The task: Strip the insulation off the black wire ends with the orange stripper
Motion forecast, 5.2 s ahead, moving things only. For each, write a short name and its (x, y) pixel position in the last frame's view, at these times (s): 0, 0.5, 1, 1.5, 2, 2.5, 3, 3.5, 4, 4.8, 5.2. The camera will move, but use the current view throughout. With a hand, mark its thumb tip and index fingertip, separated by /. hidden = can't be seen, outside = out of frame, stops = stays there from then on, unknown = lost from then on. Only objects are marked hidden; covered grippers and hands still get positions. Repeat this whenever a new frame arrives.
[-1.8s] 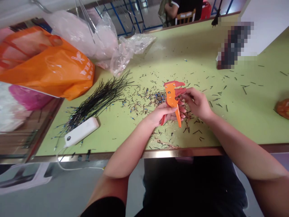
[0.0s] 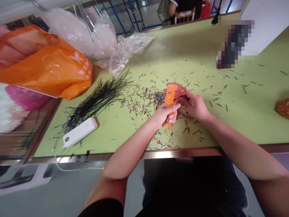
orange wire stripper: (170, 101) (167, 97) (171, 100) (172, 101) (173, 101) (173, 101) (173, 102) (173, 102) (171, 102) (147, 92) (170, 99)
thin black wire: (188, 99) (187, 95) (193, 91) (191, 92) (192, 95) (192, 95) (192, 94) (192, 94) (193, 93) (207, 98) (198, 92)
left hand: (181, 105)/(171, 115) (172, 102)/(172, 105) (177, 107)/(178, 108) (178, 108)/(179, 108) (180, 110)/(178, 109) (181, 109)/(177, 110) (181, 109)/(177, 112) (183, 107)/(176, 114) (183, 107)/(174, 114) (155, 92)/(157, 98) (173, 105)/(177, 107)
right hand: (180, 98)/(178, 99) (184, 94)/(182, 94) (188, 89)/(187, 89) (186, 90)/(187, 91) (186, 92)/(187, 92) (185, 91)/(187, 92) (186, 91)/(189, 92) (185, 91)/(187, 93) (187, 91)/(187, 95) (208, 78)/(203, 84) (194, 86)/(191, 90)

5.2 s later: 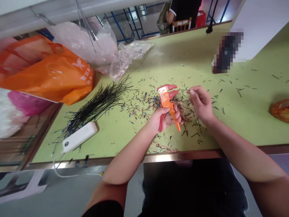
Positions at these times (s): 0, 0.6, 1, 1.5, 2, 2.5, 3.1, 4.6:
orange wire stripper: (168, 103) (170, 105) (169, 105) (170, 105) (158, 98) (167, 105) (169, 107) (164, 102)
thin black wire: (194, 96) (191, 97) (191, 97) (193, 97) (192, 91) (182, 102) (182, 102) (186, 97)
left hand: (171, 108)/(175, 111) (175, 111)/(178, 113) (178, 111)/(176, 114) (175, 111)/(178, 113) (160, 101)/(165, 102) (170, 111)/(175, 112) (176, 113)/(176, 116) (170, 106)/(171, 108)
right hand: (191, 91)/(188, 94) (186, 93)/(186, 98) (187, 93)/(185, 98) (191, 91)/(189, 96) (190, 88)/(188, 92) (178, 99)/(178, 104) (177, 102)/(175, 105) (181, 94)/(182, 99)

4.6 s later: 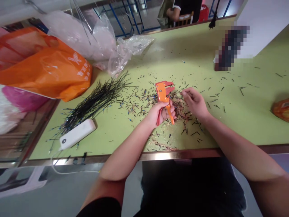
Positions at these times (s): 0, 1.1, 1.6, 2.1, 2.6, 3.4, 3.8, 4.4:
orange wire stripper: (163, 99) (171, 103) (171, 104) (173, 105) (172, 105) (169, 104) (145, 93) (167, 102)
thin black wire: (186, 94) (187, 94) (188, 95) (189, 97) (188, 98) (188, 94) (207, 99) (183, 99)
left hand: (169, 104)/(171, 105) (176, 111)/(177, 111) (177, 111)/(177, 112) (177, 114)/(177, 113) (180, 113)/(175, 116) (180, 108)/(173, 115) (149, 91)/(151, 96) (169, 108)/(175, 112)
right hand: (181, 92)/(182, 96) (183, 92)/(185, 98) (183, 93)/(187, 99) (188, 96)/(189, 102) (185, 98)/(188, 103) (184, 92)/(188, 101) (210, 73)/(208, 86) (181, 98)/(180, 105)

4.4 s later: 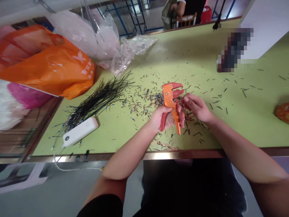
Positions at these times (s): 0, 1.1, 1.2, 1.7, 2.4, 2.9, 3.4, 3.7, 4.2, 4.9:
thin black wire: (186, 100) (184, 102) (185, 102) (183, 100) (190, 93) (189, 96) stops
left hand: (172, 108)/(177, 112) (180, 111)/(174, 117) (181, 112)/(175, 117) (179, 107)/(173, 114) (175, 107)/(176, 110) (178, 111)/(178, 112) (179, 113)/(178, 113) (179, 113)/(177, 114) (179, 111)/(177, 114) (178, 110)/(177, 113)
right hand: (184, 98)/(183, 106) (180, 101)/(180, 108) (180, 101)/(177, 107) (181, 100)/(180, 107) (190, 90)/(187, 98) (186, 94)/(190, 103) (188, 100)/(190, 105) (188, 100)/(190, 105) (189, 97)/(192, 104) (187, 97)/(190, 105)

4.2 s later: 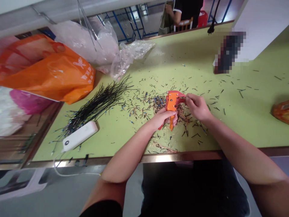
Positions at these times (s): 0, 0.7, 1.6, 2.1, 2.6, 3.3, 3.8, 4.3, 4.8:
orange wire stripper: (172, 107) (170, 106) (170, 107) (170, 106) (142, 94) (172, 110) (172, 108) stops
thin black wire: (187, 99) (187, 99) (187, 99) (187, 99) (202, 105) (185, 104) (184, 104) stops
left hand: (177, 113)/(175, 116) (176, 112)/(175, 114) (179, 112)/(173, 118) (178, 107)/(172, 117) (141, 86)/(148, 99) (168, 105)/(175, 120) (176, 122)/(182, 117) (178, 123)/(184, 113) (171, 120)/(177, 113)
right hand: (186, 99)/(190, 106) (184, 99)/(188, 106) (183, 99)/(188, 106) (183, 97)/(188, 105) (198, 85)/(202, 95) (180, 103)/(182, 112) (180, 104)/(183, 116) (181, 101)/(187, 111) (182, 102)/(181, 110)

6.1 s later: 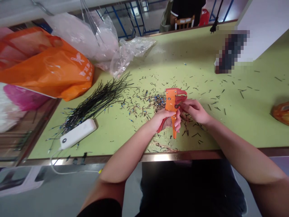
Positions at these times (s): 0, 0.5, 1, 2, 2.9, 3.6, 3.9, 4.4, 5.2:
thin black wire: (184, 104) (184, 105) (185, 102) (185, 103) (186, 106) (187, 100) (188, 99) stops
left hand: (175, 112)/(177, 118) (178, 113)/(176, 120) (174, 110)/(174, 117) (176, 111)/(176, 119) (182, 111)/(175, 121) (174, 108)/(174, 114) (175, 110)/(176, 114) (178, 113)/(178, 114) (179, 114)/(176, 117)
right hand: (180, 104)/(182, 114) (180, 104)/(180, 112) (182, 102)/(188, 112) (182, 102)/(188, 112) (180, 105)/(183, 114) (185, 98)/(190, 109) (186, 98)/(188, 109) (187, 96)/(191, 106) (188, 100)/(190, 106)

